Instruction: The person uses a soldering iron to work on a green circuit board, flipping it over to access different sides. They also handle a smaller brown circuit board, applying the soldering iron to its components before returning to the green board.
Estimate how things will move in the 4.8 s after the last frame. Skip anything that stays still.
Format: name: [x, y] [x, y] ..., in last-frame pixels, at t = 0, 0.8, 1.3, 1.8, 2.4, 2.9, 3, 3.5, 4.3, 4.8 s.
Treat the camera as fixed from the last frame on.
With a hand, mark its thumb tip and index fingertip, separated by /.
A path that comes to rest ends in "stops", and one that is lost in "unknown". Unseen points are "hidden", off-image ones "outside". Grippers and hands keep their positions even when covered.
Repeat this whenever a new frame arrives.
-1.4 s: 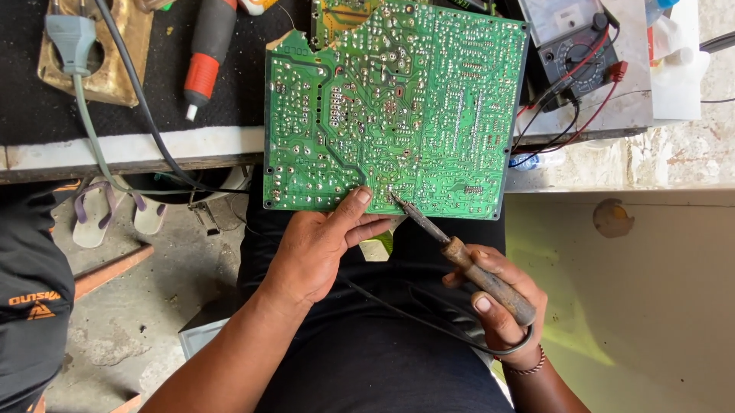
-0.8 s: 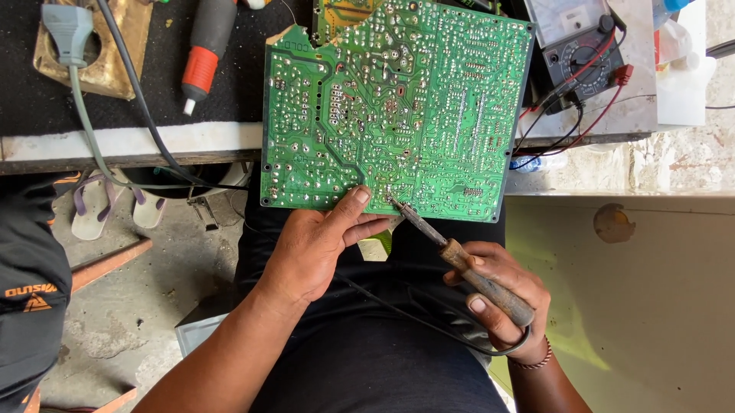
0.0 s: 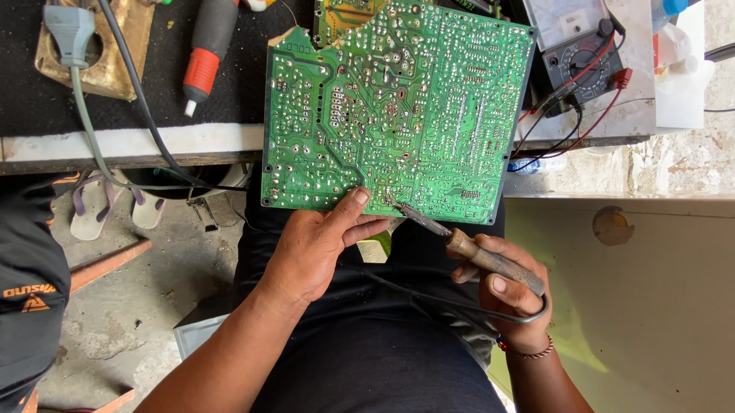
soldering iron with wooden handle: [470, 249] [475, 245] [472, 245] [475, 243] [470, 241] [467, 250] [470, 247] [473, 255] [466, 244] [504, 230]
left hand: [363, 198]/[368, 215] [363, 200]/[346, 235] [361, 199]/[371, 213] [364, 199]/[377, 209] [363, 197]/[370, 219] [362, 196]/[373, 211] [363, 195]/[376, 210] [360, 195]/[373, 212] [359, 193]/[371, 208] [358, 193]/[367, 208]
right hand: [493, 285]/[482, 240] [502, 281]/[490, 234] [497, 282]/[486, 238] [502, 278]/[488, 232] [500, 270]/[483, 230] [488, 284]/[484, 247] [489, 280]/[467, 268] [495, 294]/[489, 253] [490, 278]/[480, 239] [508, 273]/[521, 232]

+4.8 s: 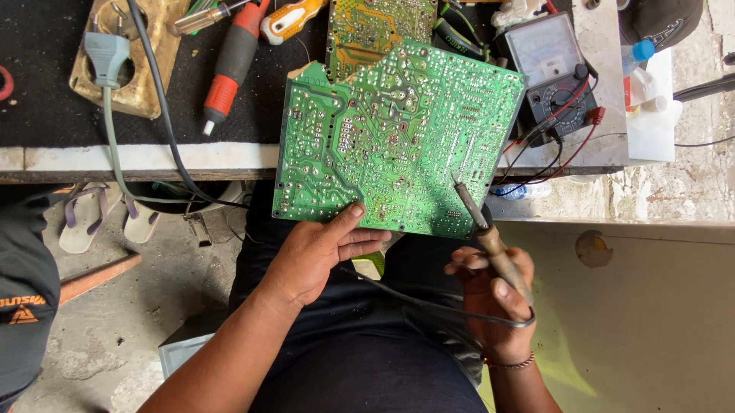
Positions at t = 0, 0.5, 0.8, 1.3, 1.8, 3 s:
soldering iron with wooden handle: [495, 248] [476, 266] [469, 272] [462, 275] [461, 275] [457, 271]
left hand: [359, 210]/[367, 224] [363, 211]/[375, 224] [363, 213]/[379, 216] [365, 211]/[378, 220] [366, 210]/[379, 220] [366, 210]/[384, 223]
right hand: [499, 288]/[510, 249] [494, 306]/[490, 260] [487, 310]/[482, 264] [481, 313]/[476, 270] [479, 311]/[474, 268] [479, 309]/[471, 261]

